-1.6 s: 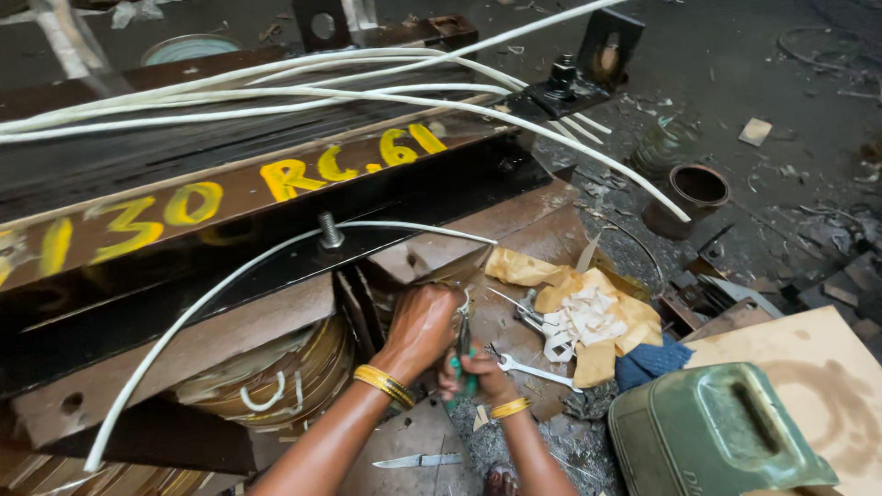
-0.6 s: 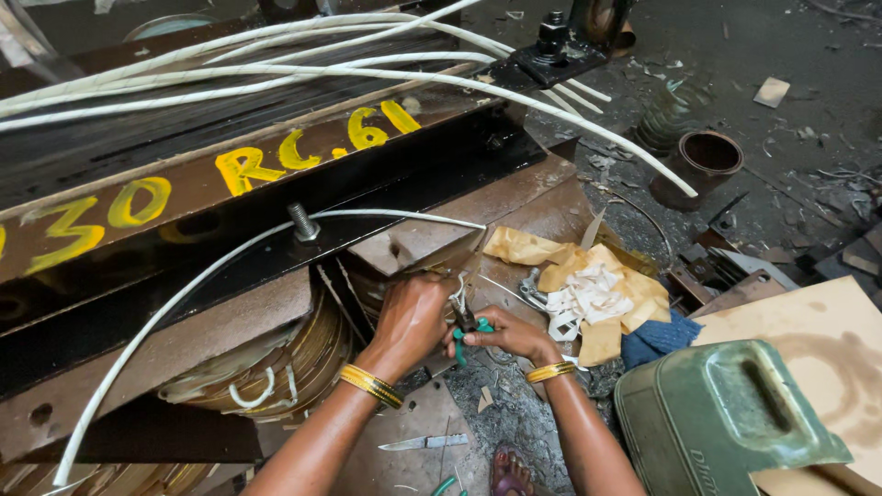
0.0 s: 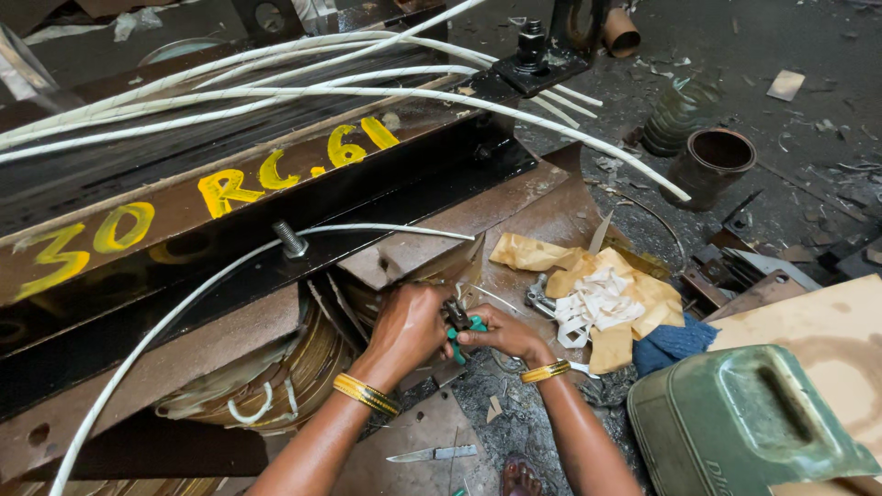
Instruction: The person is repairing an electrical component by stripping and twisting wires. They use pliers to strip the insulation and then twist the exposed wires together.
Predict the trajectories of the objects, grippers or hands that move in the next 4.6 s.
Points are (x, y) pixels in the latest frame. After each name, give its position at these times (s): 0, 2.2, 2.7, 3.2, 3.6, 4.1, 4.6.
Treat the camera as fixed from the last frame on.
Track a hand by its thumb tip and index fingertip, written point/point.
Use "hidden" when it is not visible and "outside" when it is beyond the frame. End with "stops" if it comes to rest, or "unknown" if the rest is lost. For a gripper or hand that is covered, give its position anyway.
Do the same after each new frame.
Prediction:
green-handled combination pliers: (460, 324) hidden hidden hidden (424, 460) stops
left hand: (446, 319)/(449, 312) (444, 304)/(433, 291) (450, 313)/(441, 308) (460, 324)/(464, 311) outside outside outside

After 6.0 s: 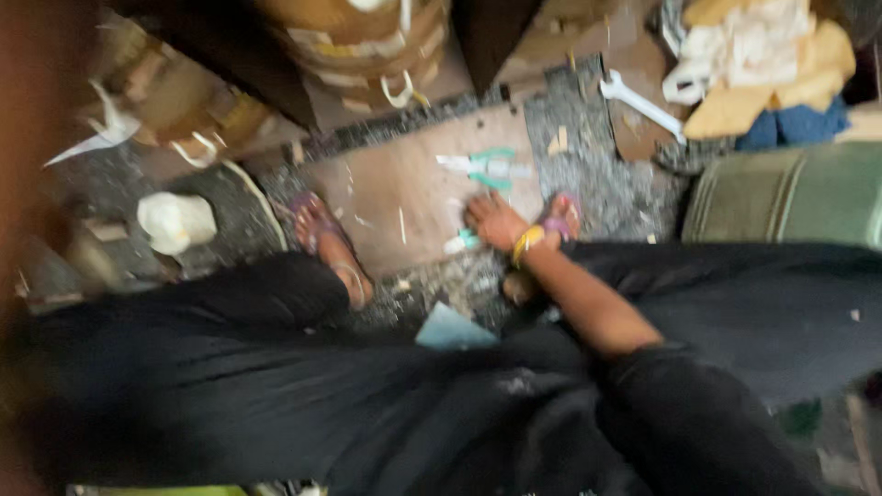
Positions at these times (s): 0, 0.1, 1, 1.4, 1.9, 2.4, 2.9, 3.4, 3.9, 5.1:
green-handled wire cutters: (466, 240) (466, 240) (477, 211) (481, 195) (465, 212) (474, 221) (483, 195) stops
long white insulation sleeve: hidden hidden (383, 180) (425, 169) (431, 194) (442, 199) (412, 173) (440, 233) outside hidden
right hand: (477, 222)/(466, 209) (474, 226)/(465, 213) (475, 223)/(464, 218) (468, 222)/(460, 204) (454, 235)/(448, 194) (457, 229)/(450, 204) (429, 209)/(424, 198) (434, 256)/(432, 256) (646, 154)/(642, 146) (551, 90)/(545, 96)

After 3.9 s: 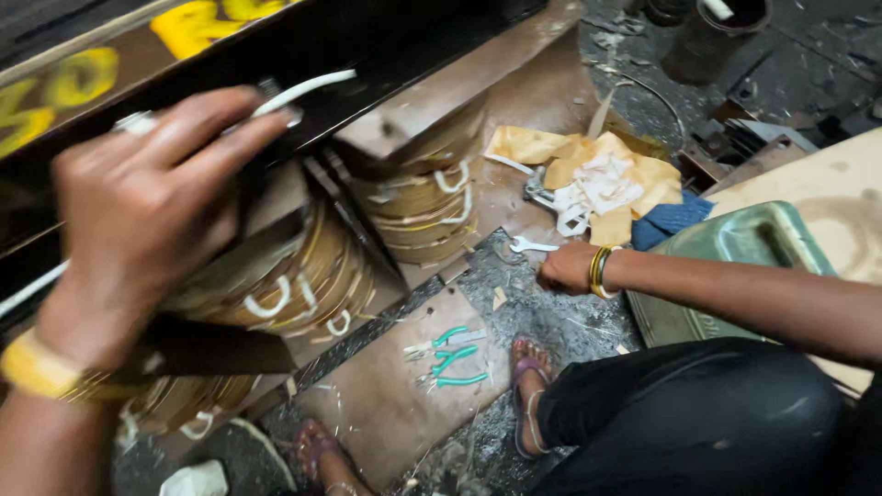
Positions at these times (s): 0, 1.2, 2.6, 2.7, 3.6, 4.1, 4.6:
left hand: (230, 185)/(282, 121) (448, 278)/(452, 273) (443, 301)/(441, 294) (445, 301)/(444, 295) (455, 278)/(454, 274) (457, 274)/(453, 270) (456, 271)/(461, 268)
right hand: (551, 292)/(546, 286) (463, 273)/(461, 277) (464, 290)/(466, 286) (465, 291)/(468, 288) (460, 290)/(456, 283) (460, 286)/(458, 283) (461, 278)/(455, 279)

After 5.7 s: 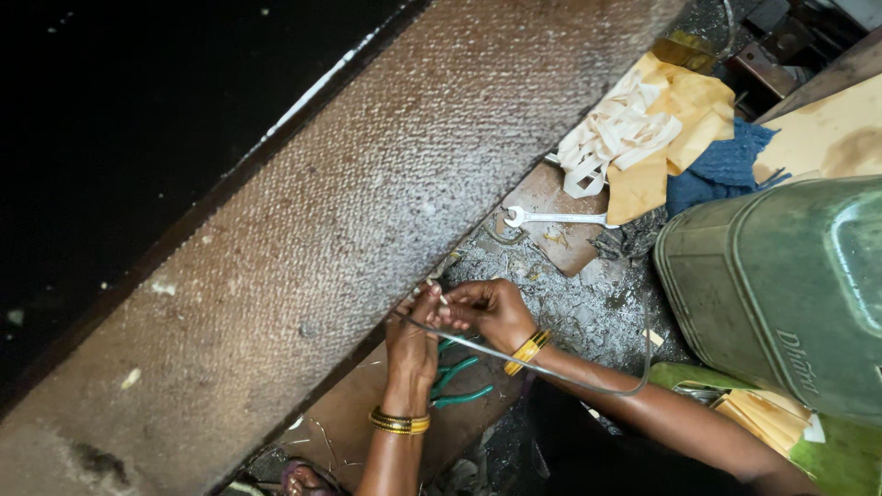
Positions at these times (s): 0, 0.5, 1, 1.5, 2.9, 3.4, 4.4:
short white sleeve piece: (441, 298) (438, 299) (437, 301) (435, 302) (427, 295) (430, 292) (452, 355)
left hand: (435, 290)/(433, 292) (434, 289)/(440, 288) (432, 292)/(439, 292) (427, 290)/(435, 289) (413, 283)/(416, 290) (417, 290)/(417, 296) (414, 294)/(414, 296)
right hand: (447, 311)/(441, 304) (447, 309)/(438, 307) (442, 309)/(433, 309) (442, 313)/(433, 316) (442, 313)/(439, 310) (442, 304)/(436, 308) (468, 368)/(469, 367)

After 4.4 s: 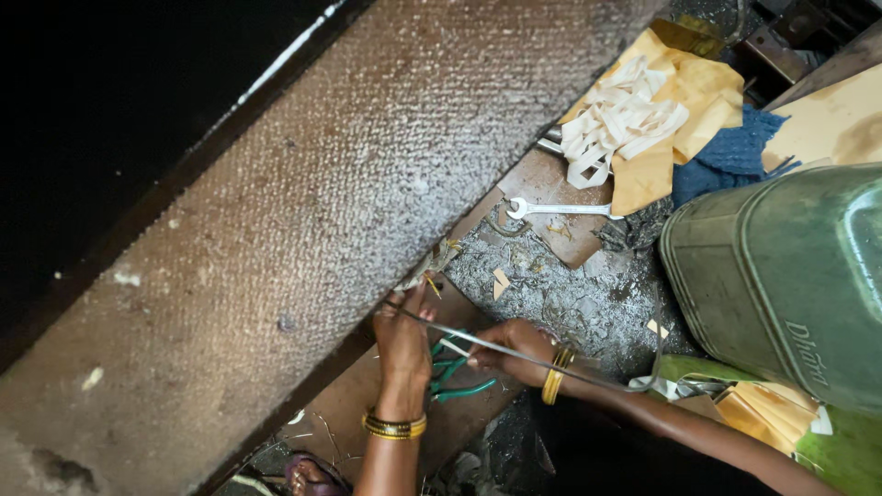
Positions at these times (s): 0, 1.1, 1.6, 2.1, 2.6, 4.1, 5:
thin short copper wire: hidden hidden hidden hidden hidden (358, 457) (436, 353)
left hand: (416, 287)/(416, 289) (422, 278)/(418, 283) (422, 282)/(424, 278) (422, 279)/(425, 281) (415, 276)/(414, 272) (389, 435)/(393, 432) (426, 381)/(434, 365)
right hand: (471, 362)/(472, 360) (448, 303)/(444, 304) (436, 286)/(434, 299) (440, 292)/(436, 295) (434, 290)/(433, 297) (535, 336)/(533, 326) (447, 351)/(431, 340)

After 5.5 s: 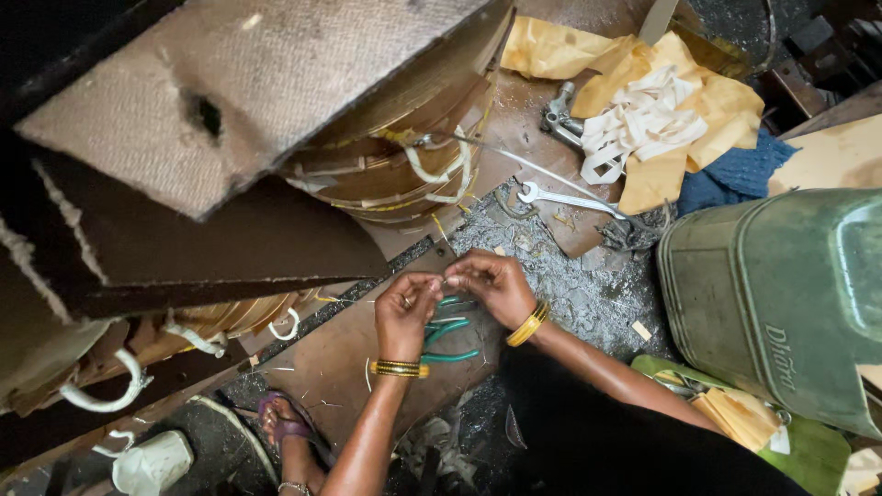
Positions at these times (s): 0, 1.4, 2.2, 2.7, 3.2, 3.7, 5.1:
thin short copper wire: (442, 281) (436, 231) (439, 234) stops
left hand: (432, 284)/(437, 282) (429, 232)/(431, 229) stops
right hand: (455, 278)/(451, 275) (444, 237)/(439, 245) (460, 241)/(459, 233) (451, 249)/(448, 242) (464, 250)/(459, 236) (455, 236)/(444, 243) (455, 249)/(458, 238)

